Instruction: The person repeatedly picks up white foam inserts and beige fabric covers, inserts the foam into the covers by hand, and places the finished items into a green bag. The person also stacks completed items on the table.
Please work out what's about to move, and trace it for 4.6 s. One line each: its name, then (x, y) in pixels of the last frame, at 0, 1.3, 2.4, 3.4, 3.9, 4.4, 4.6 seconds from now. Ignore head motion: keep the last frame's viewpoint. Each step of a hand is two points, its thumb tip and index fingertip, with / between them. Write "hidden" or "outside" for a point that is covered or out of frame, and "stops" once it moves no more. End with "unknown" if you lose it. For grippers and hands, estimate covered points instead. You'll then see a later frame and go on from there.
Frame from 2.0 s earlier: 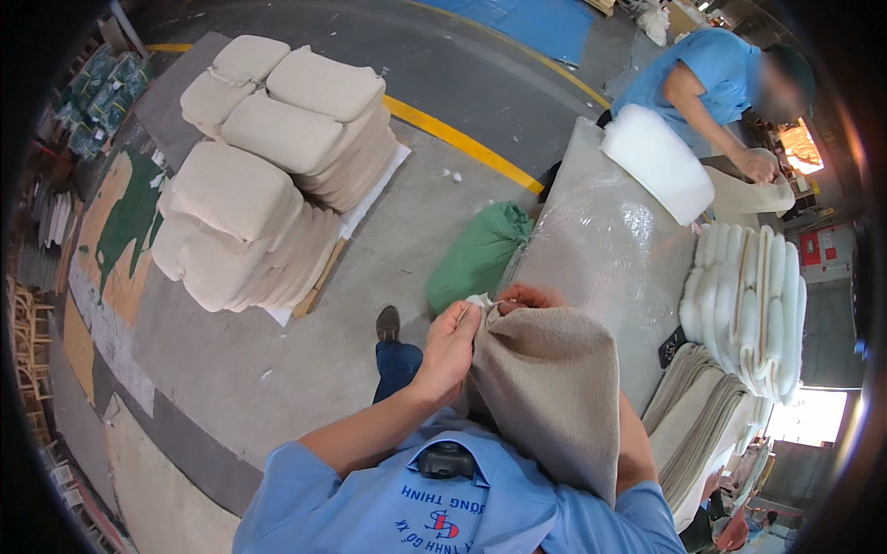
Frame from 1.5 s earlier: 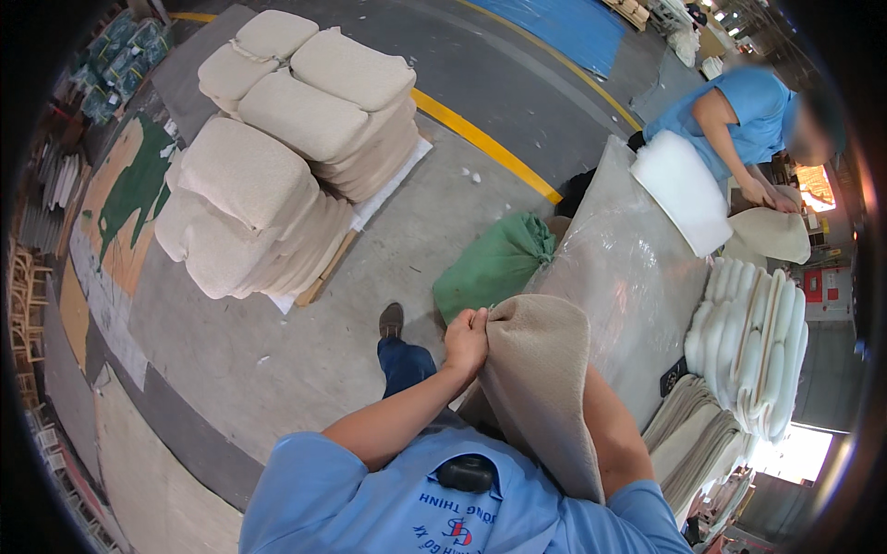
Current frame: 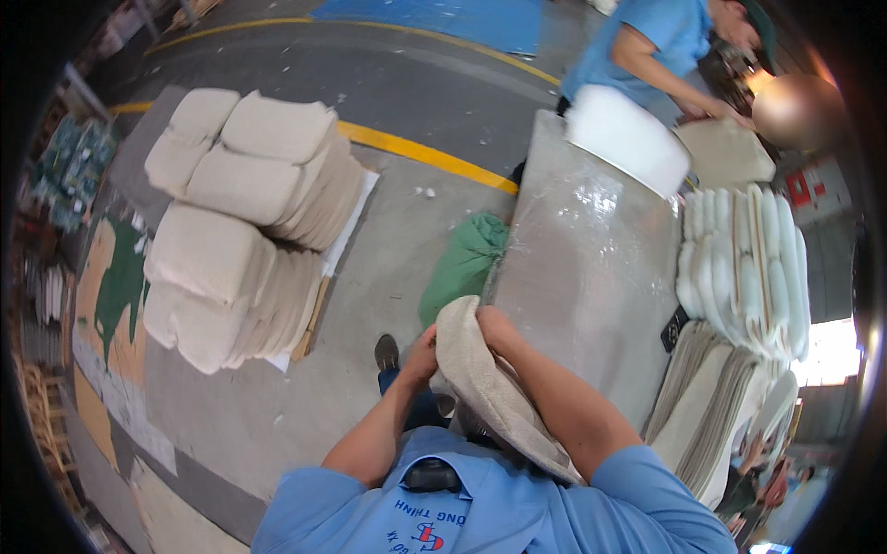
beige fabric cover: (488, 388) (495, 406) (524, 484) (512, 461) (502, 452) stops
white foam insert: hidden (567, 466) (574, 502) (572, 491) stops
left hand: (457, 338)/(457, 320) (434, 309)/(440, 305) (556, 472)/(559, 485) (528, 481)/(516, 467) (525, 488)/(515, 486) stops
right hand: (460, 323)/(464, 321) (557, 505)/(572, 494) (518, 498)/(548, 499) (503, 486)/(523, 496) (515, 469)/(527, 450) (485, 460)/(506, 442) (488, 460)/(500, 446)

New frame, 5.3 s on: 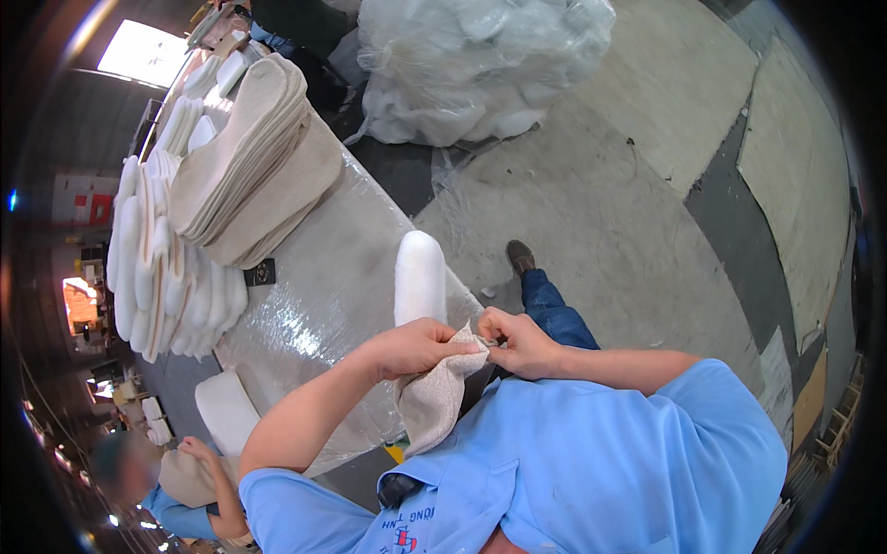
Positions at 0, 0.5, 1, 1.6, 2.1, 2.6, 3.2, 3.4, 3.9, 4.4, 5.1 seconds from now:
beige fabric cover: (435, 395) (437, 392) (419, 395) (409, 353) (398, 323) (413, 371) (412, 356) (411, 368) (463, 394) (465, 418) (428, 443)
white foam insert: (420, 280) (421, 276) (415, 261) (431, 243) (422, 218) (431, 280) (438, 276) (433, 284) (439, 313) (421, 353) (390, 380)
left hand: (476, 345)/(469, 367) (465, 344)/(453, 344) (456, 338)/(435, 327) (424, 285)/(417, 295) (419, 244)/(421, 245) (431, 304)/(420, 307) (435, 294)/(436, 289) (430, 300)/(434, 289) (441, 442)/(454, 439) (467, 446)/(478, 431) (444, 462)/(438, 457)
right hand: (483, 351)/(488, 340) (471, 343)/(468, 352) (475, 338)/(475, 339) (438, 269)/(441, 264) (435, 248)/(434, 246) (444, 307)/(440, 303) (446, 292)/(441, 296) (452, 309)/(445, 307) (488, 310)/(467, 293) (438, 382)/(424, 380) (428, 380)/(407, 373)

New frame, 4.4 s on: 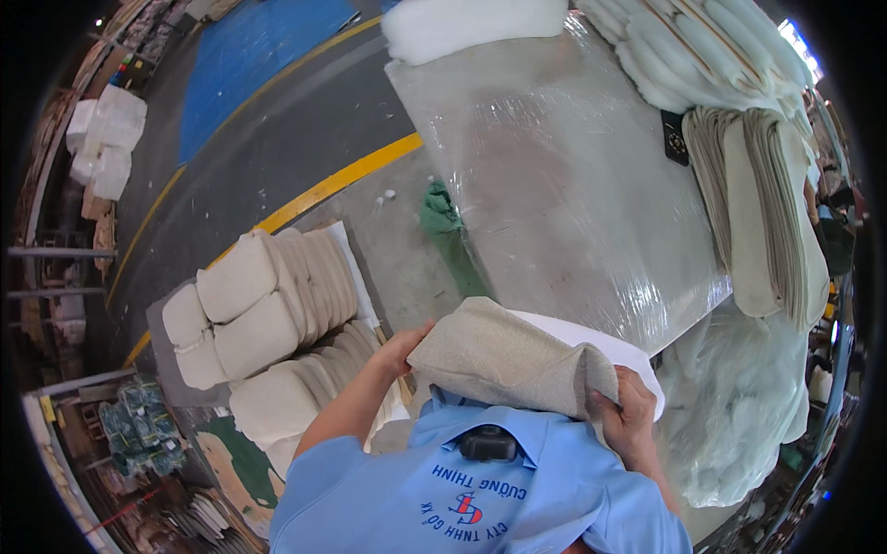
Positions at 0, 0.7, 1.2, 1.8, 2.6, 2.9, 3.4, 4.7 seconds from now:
beige fabric cover: (506, 363) (528, 365) (570, 352) (579, 364) (579, 350) (580, 358) (586, 377) (614, 359)
white foam insert: (596, 346) (615, 349) (639, 374) (642, 380) (643, 378) (645, 379) (648, 387) (652, 374)
left hand: (434, 320)/(447, 331) (434, 309)/(432, 290) (616, 361)/(624, 358) (611, 388)/(620, 383) (602, 397)/(598, 374) (612, 400)/(601, 376) (611, 409)/(606, 381) (633, 374)/(647, 384)
right hand: (596, 396)/(603, 383) (612, 400)/(628, 385) (600, 415)/(611, 405) (602, 403)/(598, 396) (598, 401)/(596, 392) (598, 403)/(594, 393) (609, 407)/(604, 403) (627, 381)/(632, 374)

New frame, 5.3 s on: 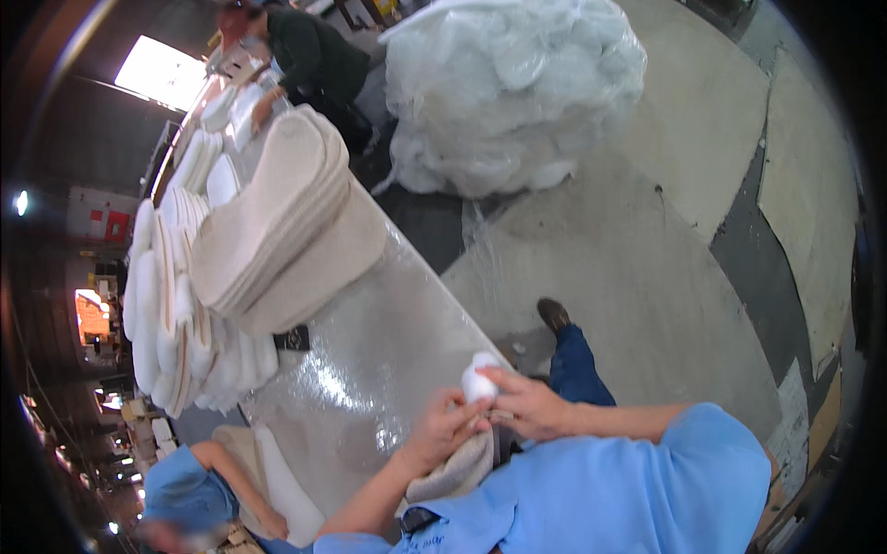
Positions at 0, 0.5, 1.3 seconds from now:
beige fabric cover: (457, 468) (460, 469) (468, 440)
white foam insert: (480, 379) (484, 380) (487, 363)
left hand: (486, 429)/(492, 400) (491, 415)/(495, 397) (487, 374)/(494, 380)
right hand: (493, 421)/(486, 404) (496, 413)/(487, 401) (500, 376)/(491, 384)

